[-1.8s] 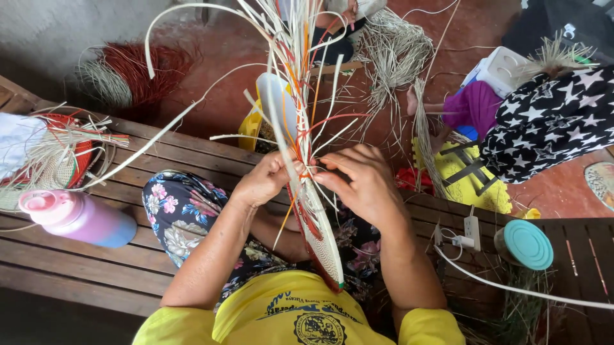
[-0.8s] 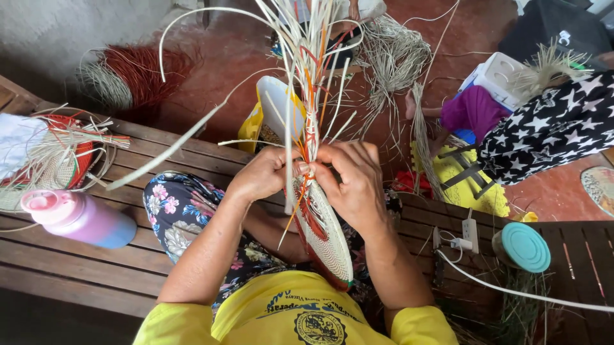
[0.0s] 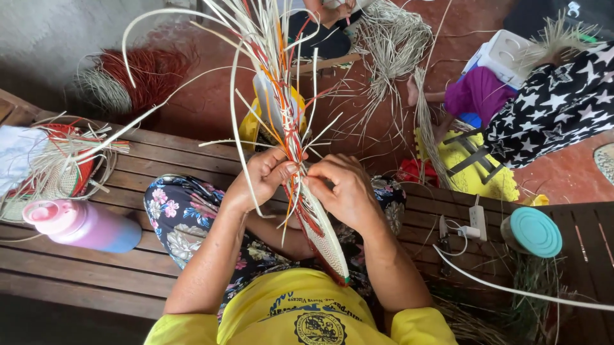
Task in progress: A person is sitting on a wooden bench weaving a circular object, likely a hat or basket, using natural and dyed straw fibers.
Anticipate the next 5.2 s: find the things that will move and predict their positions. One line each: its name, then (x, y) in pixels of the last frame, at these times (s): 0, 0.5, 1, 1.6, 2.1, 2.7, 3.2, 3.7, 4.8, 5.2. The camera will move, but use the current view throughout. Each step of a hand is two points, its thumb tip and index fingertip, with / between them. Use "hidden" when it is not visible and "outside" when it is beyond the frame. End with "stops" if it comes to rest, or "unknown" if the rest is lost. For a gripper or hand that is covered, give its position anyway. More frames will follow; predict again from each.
woven straw fan with loose fibers: (307, 203) (306, 203) (302, 194) (296, 206) (301, 208) (302, 209) (300, 209) (305, 213) (317, 231) (306, 233)
left hand: (298, 164)/(307, 157) (298, 163)/(306, 163) (288, 143)/(297, 148) (302, 159)/(306, 162) (310, 173)/(321, 163) (315, 167)/(321, 161) (317, 165)/(322, 164) (319, 168)/(326, 166) (324, 194)/(344, 182) (319, 215)/(330, 208)
right hand: (306, 179)/(309, 179) (299, 183)/(303, 180) (319, 166)/(304, 160) (321, 171)/(318, 163) (328, 147)/(326, 141) (316, 166)/(311, 162) (317, 186)/(311, 183) (322, 176)/(313, 170) (344, 219)/(343, 209) (321, 221)/(337, 197)

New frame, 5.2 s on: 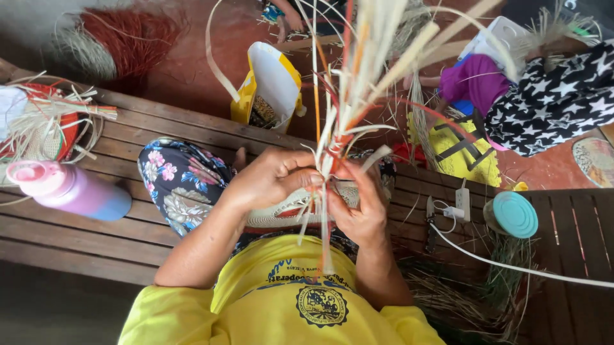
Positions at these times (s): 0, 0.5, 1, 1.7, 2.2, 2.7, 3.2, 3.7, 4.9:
woven straw fan with loose fibers: (311, 197) (306, 200) (303, 199) (300, 194) (299, 185) (296, 187) (298, 189) (305, 182) (308, 181)
left hand: (324, 180)/(335, 174) (314, 176)/(325, 172) (313, 174)/(320, 166) (309, 158)/(316, 155) (301, 147)/(296, 158) (300, 140)/(295, 157) (304, 146)/(301, 157) (302, 140)/(304, 142) (319, 134)/(330, 117)
right hand: (325, 187)/(342, 162) (318, 188)/(310, 188) (322, 169)/(319, 155) (317, 185)/(308, 179) (325, 145)/(316, 126) (302, 179)/(300, 176) (302, 165)/(309, 161) (346, 158)/(333, 138) (337, 140)/(337, 135)

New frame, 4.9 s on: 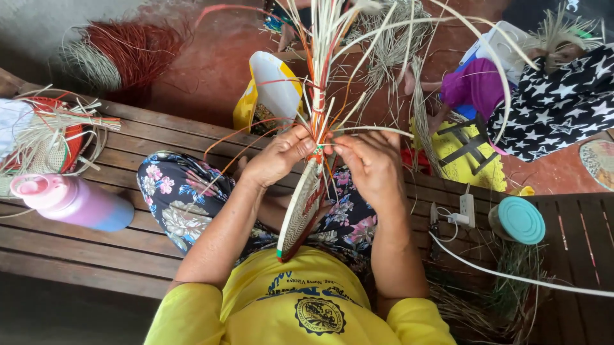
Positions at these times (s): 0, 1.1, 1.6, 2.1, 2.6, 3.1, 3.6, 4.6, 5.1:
woven straw fan with loose fibers: (307, 189) (307, 187) (303, 188) (301, 195) (301, 192) (296, 194) (295, 193) (294, 191) (300, 191)
left hand: (318, 141)/(329, 124) (319, 137)/(326, 127) (322, 138)/(322, 144) (317, 150)/(326, 141) (319, 150)/(325, 144) (315, 145)/(318, 148) (312, 142)/(305, 152) (310, 147)/(309, 152) (311, 149)/(305, 156)
right hand: (336, 148)/(336, 143) (308, 161)/(311, 162) (325, 154)/(330, 143) (322, 156)/(315, 152) (331, 138)/(330, 136) (310, 164)/(303, 161) (327, 161)/(315, 145) (309, 160)/(297, 154) (319, 148)/(307, 146)

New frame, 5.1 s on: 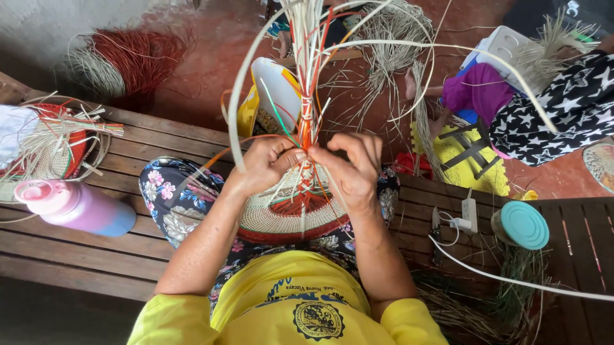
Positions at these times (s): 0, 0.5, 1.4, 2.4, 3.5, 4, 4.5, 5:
woven straw fan with loose fibers: (299, 195) (305, 196) (304, 197) (304, 199) (301, 200) (314, 198) stops
left hand: (311, 153)/(305, 160) (315, 141)/(308, 153) (314, 152)/(301, 167) (309, 153)/(294, 167) (303, 149)/(293, 160) (299, 153)/(309, 142) (298, 159)/(312, 144) (305, 156)/(312, 151)
right hand: (318, 152)/(306, 150) (323, 156)/(319, 145) (317, 184)/(302, 180) (304, 156)/(305, 142) (315, 192)/(306, 186) (326, 182)/(319, 169) (314, 143)/(317, 149) (308, 165)/(305, 160)

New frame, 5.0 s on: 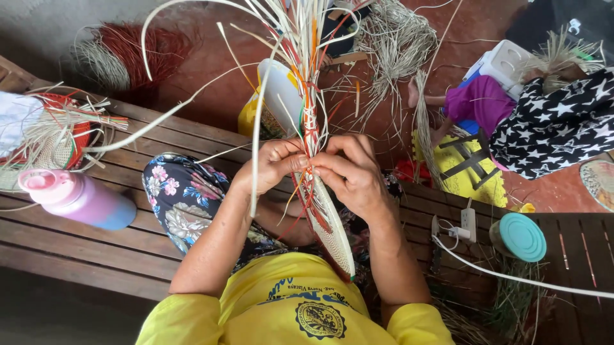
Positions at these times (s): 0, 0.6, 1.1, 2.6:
woven straw fan with loose fibers: (320, 203) (324, 203) (323, 205) (307, 201)
left hand: (312, 158)/(319, 154) (317, 159)/(327, 146) (313, 155)/(319, 158) (317, 168)/(334, 154)
right hand: (316, 167)/(313, 162) (316, 155)/(316, 140) (326, 186)/(309, 183) (324, 131)/(326, 135)

